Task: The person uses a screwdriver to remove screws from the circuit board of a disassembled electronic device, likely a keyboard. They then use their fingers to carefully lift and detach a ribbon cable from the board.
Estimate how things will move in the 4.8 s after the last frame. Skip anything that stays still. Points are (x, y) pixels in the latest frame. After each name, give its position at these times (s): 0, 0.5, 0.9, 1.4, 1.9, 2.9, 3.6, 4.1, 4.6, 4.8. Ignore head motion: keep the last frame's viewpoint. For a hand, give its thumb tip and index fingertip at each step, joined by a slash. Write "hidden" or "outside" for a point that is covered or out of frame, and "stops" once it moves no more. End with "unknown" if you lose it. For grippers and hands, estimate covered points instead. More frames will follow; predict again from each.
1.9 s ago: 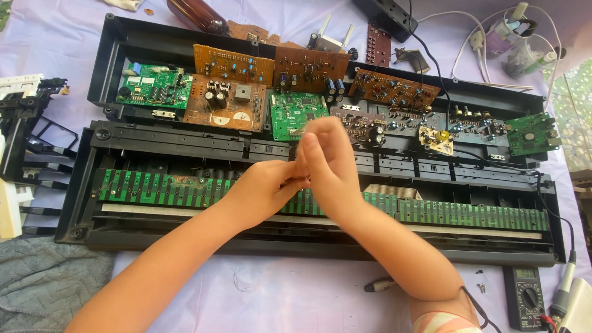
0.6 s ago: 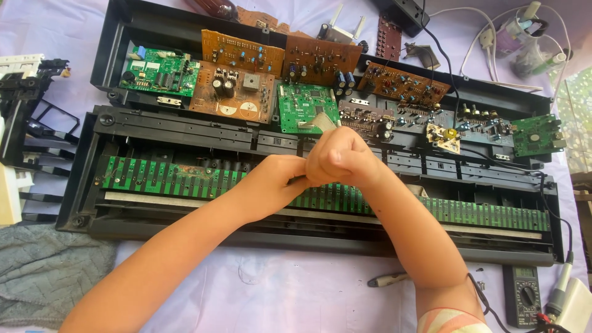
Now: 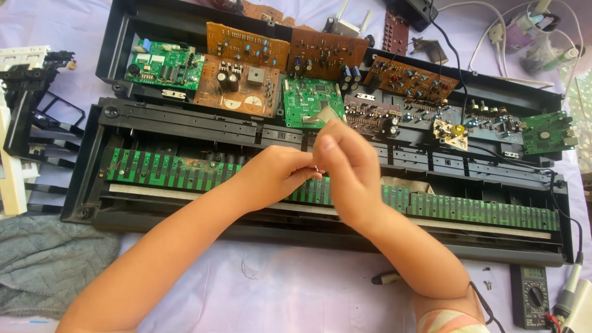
small clear screwdriver with brass cap: (317, 169) (324, 171) (321, 170) (323, 170) (324, 170) (328, 174) (333, 166) (337, 161) (334, 165) (348, 156)
left hand: (317, 170)/(317, 175) (320, 174)/(325, 175) (320, 170)/(320, 177) (314, 170)/(303, 181) (320, 170)/(315, 179) (323, 173)/(316, 176) (315, 175)/(308, 182) (321, 172)/(317, 178) (318, 170)/(304, 179) (317, 170)/(310, 179)
right hand: (329, 135)/(321, 167) (332, 139)/(326, 171) (323, 135)/(317, 166) (313, 166)/(346, 188) (339, 139)/(326, 163) (351, 143)/(320, 152) (324, 160)/(333, 196) (358, 145)/(328, 147) (340, 154)/(336, 185) (353, 143)/(351, 173)

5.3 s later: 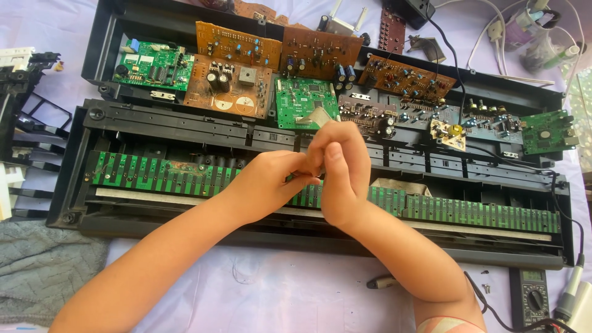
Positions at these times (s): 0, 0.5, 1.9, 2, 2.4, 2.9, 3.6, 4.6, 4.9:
small clear screwdriver with brass cap: (321, 172) (322, 174) hidden hidden (321, 166) (331, 162) hidden (341, 162) (339, 158)
left hand: (314, 175)/(308, 179) (310, 177)/(300, 186) (315, 175)/(306, 182) (313, 170)/(308, 181) (313, 173)/(311, 176) (314, 171)/(303, 184) (314, 172)/(304, 179) (309, 181)/(311, 181) (300, 176)/(301, 182)
right hand: (337, 146)/(314, 150) (324, 154)/(312, 197) (326, 128)/(330, 168) (329, 124)/(333, 163) (350, 138)/(322, 148) (334, 139)/(326, 177) (314, 135)/(316, 169) (331, 143)/(331, 153) (321, 143)/(337, 154)

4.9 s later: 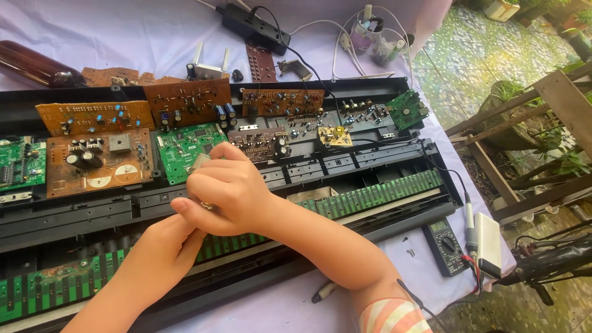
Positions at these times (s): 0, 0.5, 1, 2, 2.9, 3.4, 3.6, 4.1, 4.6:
small clear screwdriver with brass cap: (208, 206) (203, 210) (194, 207) (195, 209) (205, 206) (190, 204) (190, 202) (211, 171) (227, 146)
left hand: (202, 227)/(207, 232) (204, 230)/(209, 226) (208, 230)/(207, 224) (213, 229)/(212, 220) (215, 233)/(219, 218) (218, 230)/(211, 219) (217, 233)/(209, 227) (223, 231)/(205, 236) (222, 225)/(204, 236)
right hand: (178, 202)/(210, 201) (172, 215)/(192, 198) (177, 204)/(183, 197) (186, 214)/(158, 199) (186, 208)/(194, 196) (188, 219)/(176, 195) (195, 213)/(174, 194) (209, 178)/(195, 150) (222, 151)/(215, 121)

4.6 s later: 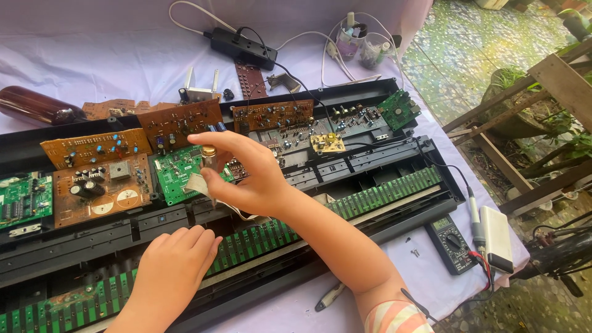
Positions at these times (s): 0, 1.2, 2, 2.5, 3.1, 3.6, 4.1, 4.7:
small clear screwdriver with brass cap: (209, 165) (181, 227) (184, 229) (184, 230) (183, 228) (359, 209) (442, 257) (431, 255)
left hand: (218, 240)/(202, 252) (165, 213)/(166, 219) (162, 215)/(163, 215) (160, 217)/(162, 215) (162, 218)/(164, 215) (195, 231)/(190, 225) (187, 232)/(185, 231) (187, 232)/(185, 233)
right hand: (206, 169)/(194, 142) (178, 218)/(157, 212) (181, 204)/(175, 210) (181, 205)/(178, 212) (177, 211)/(184, 213) (340, 191)/(335, 188) (434, 255)/(430, 258) (430, 256)/(424, 255)

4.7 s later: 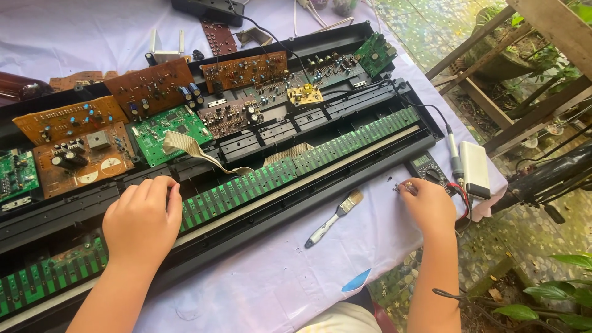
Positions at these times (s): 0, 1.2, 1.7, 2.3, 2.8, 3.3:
small clear screwdriver with brass cap: (408, 188) (406, 187) (406, 186) (405, 186) (405, 186) (410, 161)
right hand: (406, 188)/(402, 189) (399, 189)/(398, 193) (403, 189)/(399, 192) (403, 190)/(398, 189) (401, 187)/(398, 189) (395, 152)/(390, 150)

